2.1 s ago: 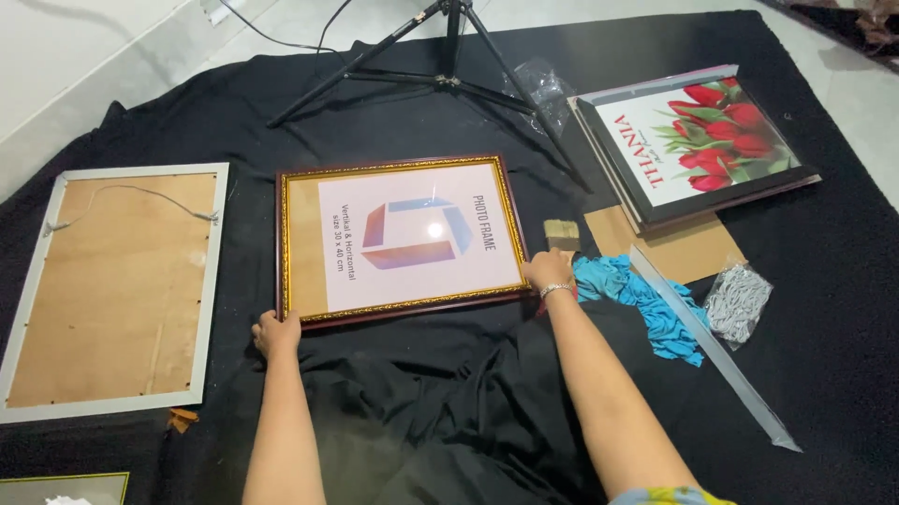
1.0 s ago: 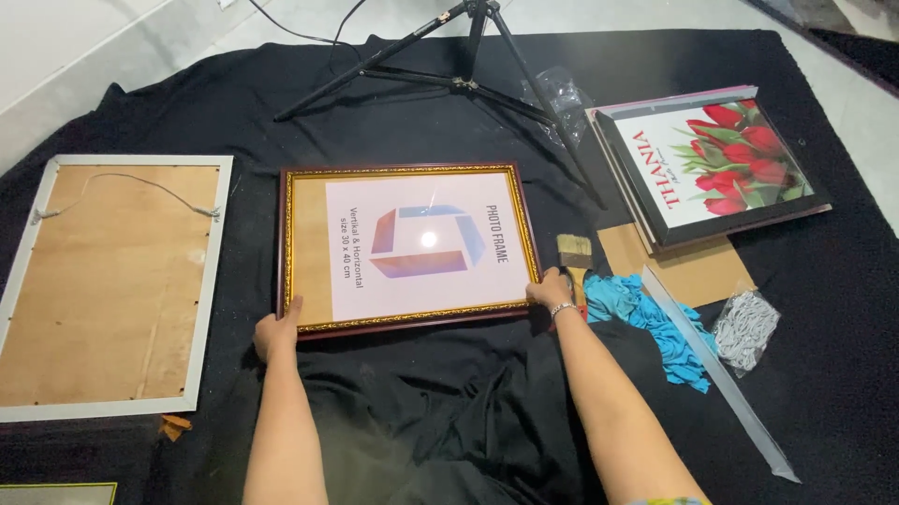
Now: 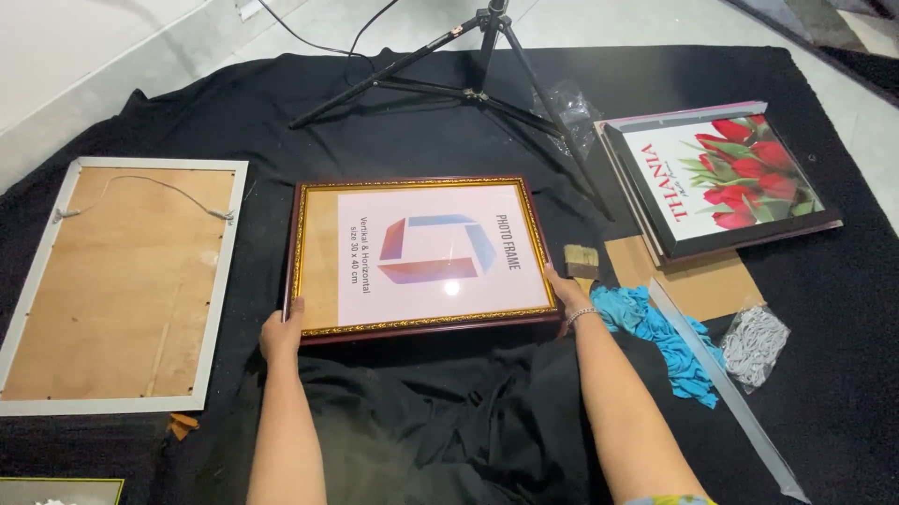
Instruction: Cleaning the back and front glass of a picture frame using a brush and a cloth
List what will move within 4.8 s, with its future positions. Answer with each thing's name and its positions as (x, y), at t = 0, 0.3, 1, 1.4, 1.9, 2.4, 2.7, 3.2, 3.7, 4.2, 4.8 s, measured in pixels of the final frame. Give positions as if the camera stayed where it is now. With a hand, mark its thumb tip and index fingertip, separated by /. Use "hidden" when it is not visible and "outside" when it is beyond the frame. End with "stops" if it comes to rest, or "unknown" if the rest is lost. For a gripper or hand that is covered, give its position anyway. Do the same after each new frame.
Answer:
gold-trimmed brown picture frame: (421, 255) (421, 255) (421, 256) (420, 259) (422, 264) (424, 271) (419, 265) (422, 244) (423, 247) (406, 267) (404, 268)
left hand: (302, 296)/(296, 319) (304, 297)/(297, 317) (300, 291)/(293, 312) (286, 293)/(285, 308) (295, 298)/(285, 303) (289, 288)/(288, 302) (295, 280)/(290, 303) (282, 276)/(292, 288) (282, 277)/(289, 285) (285, 287)/(287, 305) (288, 292)/(280, 305)
right hand: (538, 269)/(548, 284) (532, 295)/(542, 294) (542, 264)/(544, 273) (542, 255)/(545, 271) (548, 264)/(546, 274) (546, 253)/(548, 270) (542, 247)/(543, 258) (549, 226)/(557, 246) (562, 223)/(566, 245) (531, 239)/(527, 250) (530, 261)/(536, 255)

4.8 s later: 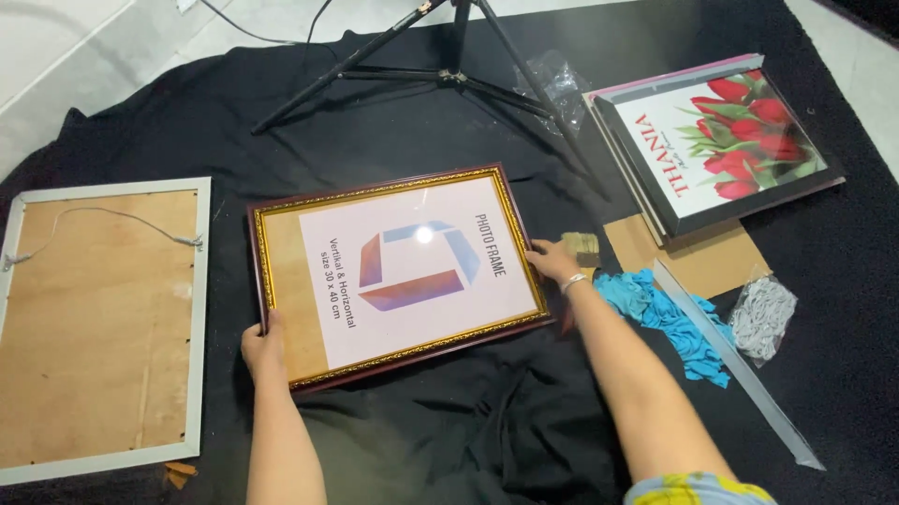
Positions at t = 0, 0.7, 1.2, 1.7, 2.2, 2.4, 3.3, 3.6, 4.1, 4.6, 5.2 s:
gold-trimmed brown picture frame: (396, 272) (404, 278) (406, 268) (411, 261) (402, 260) (397, 264) (395, 262) (394, 262) (399, 264) stops
small blue cleaning cloth: (622, 292) (636, 281) (525, 267) (454, 288) (325, 324) (507, 272) (292, 286) (429, 240) (465, 237) (304, 325) (288, 266)
left hand: (276, 310)/(270, 323) (290, 320)/(272, 311) (267, 330)/(249, 329) (297, 345)/(286, 325) (292, 352)/(275, 323) (287, 351)/(272, 320) (285, 333)/(274, 302) (285, 335)/(275, 300) (290, 335)/(279, 302) (282, 330)/(279, 303) (287, 319)/(284, 303)
right hand: (529, 251)/(535, 243) (645, 260)/(661, 261) (537, 237)/(543, 220) (435, 291)/(442, 270) (346, 332)/(326, 324) (517, 269)/(523, 257) (307, 304)/(299, 282) (451, 245)/(449, 235) (455, 244)/(466, 226) (314, 354)/(296, 338) (303, 279)/(288, 270)

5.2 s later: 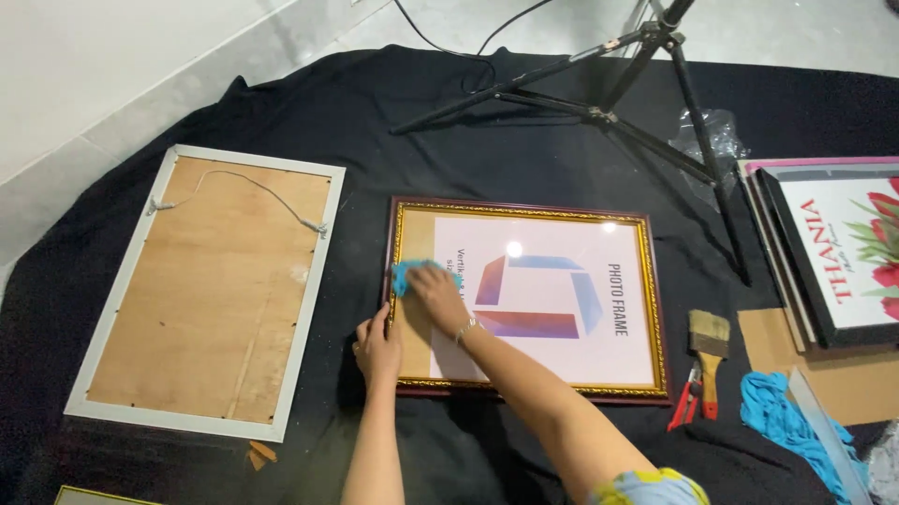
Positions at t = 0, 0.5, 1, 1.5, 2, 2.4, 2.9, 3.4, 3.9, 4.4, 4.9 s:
small blue cleaning cloth: (414, 276) (485, 224) (586, 240) (416, 282) (624, 295) (470, 294) (525, 322) (546, 322) (407, 353) (599, 355) (518, 356)
left hand: (392, 324)/(390, 306) (393, 336)/(389, 305) (392, 337)/(389, 306) (390, 335)/(388, 305) (389, 334)/(388, 305) (386, 333)/(387, 304) (384, 334)/(384, 305) (389, 328)/(385, 305) (392, 316)/(383, 302) (402, 331)/(381, 305) (408, 346)/(371, 317)
right hand: (414, 287)/(402, 275) (500, 232)/(488, 220) (571, 248)/(581, 234) (431, 294)/(422, 278) (618, 313)/(627, 295) (459, 314)/(467, 294) (540, 326)/(531, 314) (535, 348)/(543, 328) (419, 370)/(412, 365) (610, 359)/(602, 362) (512, 358)/(504, 329)

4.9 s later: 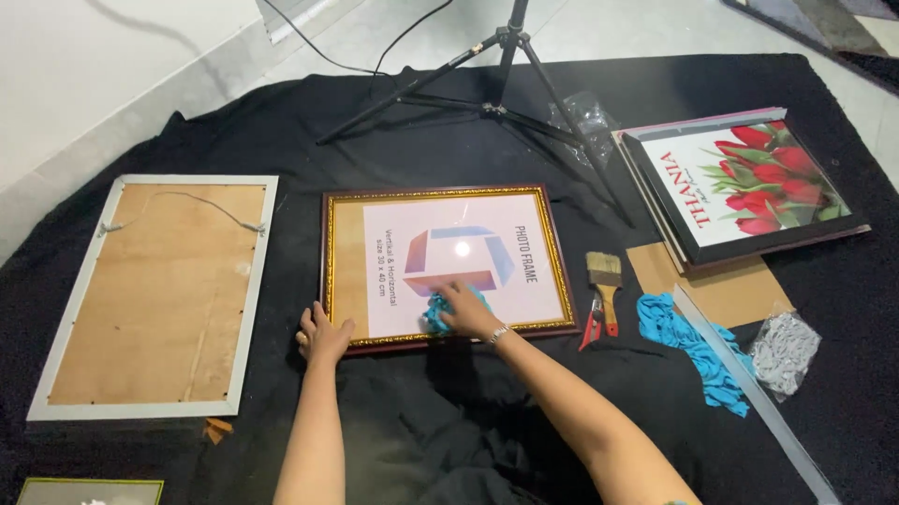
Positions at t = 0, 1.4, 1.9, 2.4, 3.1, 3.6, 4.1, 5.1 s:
small blue cleaning cloth: (447, 310) (494, 306) (352, 323) (485, 316) (403, 323) (345, 331) (336, 239) (513, 215)
left hand: (352, 320)/(316, 302) (327, 331)/(313, 332) (309, 317)/(310, 331) (306, 314)/(308, 331) (302, 311)/(309, 329) (298, 295)/(312, 296) (303, 293)/(313, 295) (318, 300)/(316, 299)
right hand: (442, 312)/(432, 289) (497, 316)/(494, 298) (347, 342)/(337, 330) (501, 312)/(488, 310) (406, 330)/(394, 317) (350, 348)/(339, 340) (338, 242)/(333, 237) (501, 223)/(512, 212)

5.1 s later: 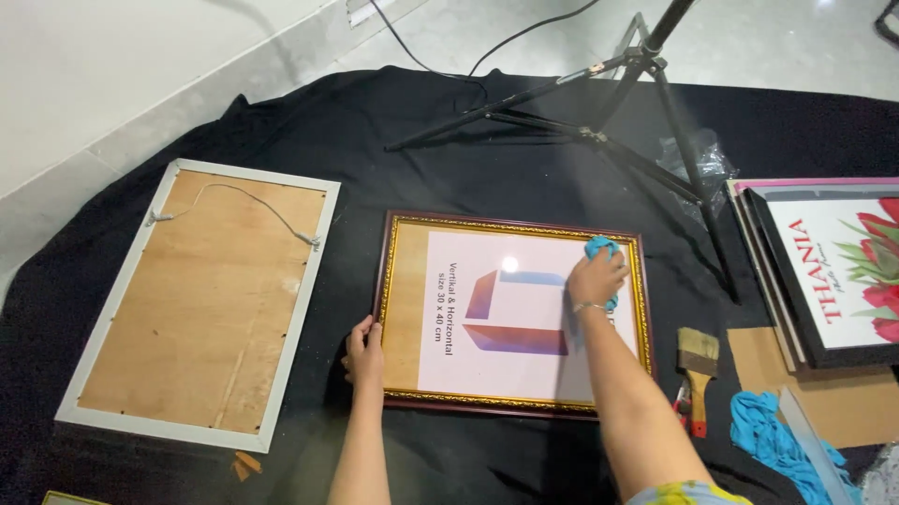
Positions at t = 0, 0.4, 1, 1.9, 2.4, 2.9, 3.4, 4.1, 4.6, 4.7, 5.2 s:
small blue cleaning cloth: (601, 254) (438, 241) (584, 272) (423, 314) (602, 334) (410, 357) (606, 370) (400, 368) (526, 379) (575, 378) (468, 381)
left hand: (377, 323)/(374, 319) (380, 319)/(377, 316) (377, 321)/(372, 317) (369, 318)/(369, 315) (364, 340)/(367, 340) (372, 343)/(370, 341) (385, 347)/(371, 340) (364, 340)/(367, 345) (359, 341)/(360, 345) stops
right hand: (585, 261)/(600, 251) (435, 258)/(433, 238) (584, 281)/(578, 261) (432, 330)/(415, 315) (598, 348)/(599, 333) (400, 378)/(388, 365) (610, 374)/(596, 369) (399, 377)/(392, 363) (546, 387)/(531, 379) (592, 381)/(574, 374) (471, 389)/(465, 376)

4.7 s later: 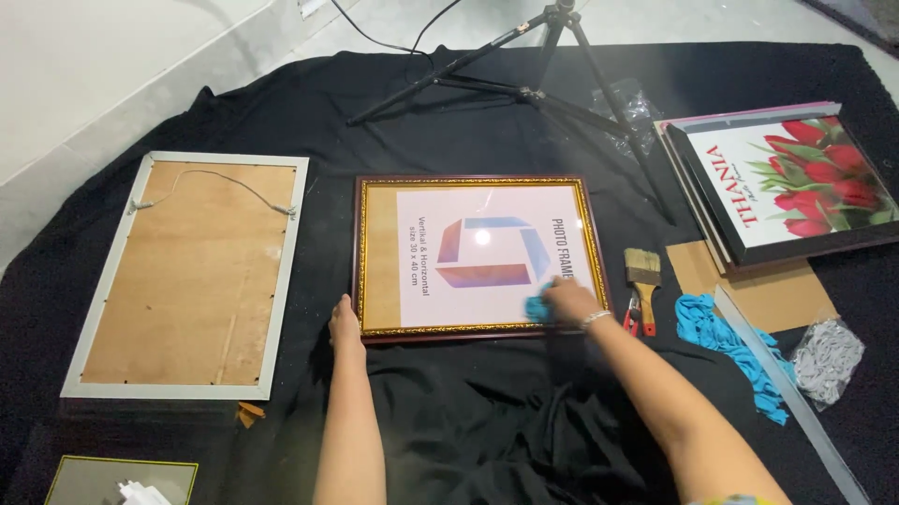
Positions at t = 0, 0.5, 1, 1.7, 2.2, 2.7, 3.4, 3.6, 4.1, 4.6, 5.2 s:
small blue cleaning cloth: (541, 306) (446, 319) (444, 315) (486, 305) (382, 288) (370, 193) (538, 200) (442, 227) (505, 254) (473, 280) (526, 301)
left hand: (343, 292)/(345, 301) (341, 290)/(341, 302) (337, 290)/(350, 298) (339, 287)/(344, 297) (342, 279)/(348, 292) (366, 291)/(351, 293) (365, 291)/(352, 292) (363, 291)/(353, 292) stops
right hand: (555, 306)/(540, 303) (449, 325)/(442, 314) (461, 321)/(448, 314) (491, 313)/(487, 295) (387, 301)/(377, 294) (381, 191)/(373, 184) (526, 208)/(536, 197) (431, 231)/(432, 219) (511, 260)/(505, 246) (446, 284)/(459, 274) (532, 316)/(522, 304)

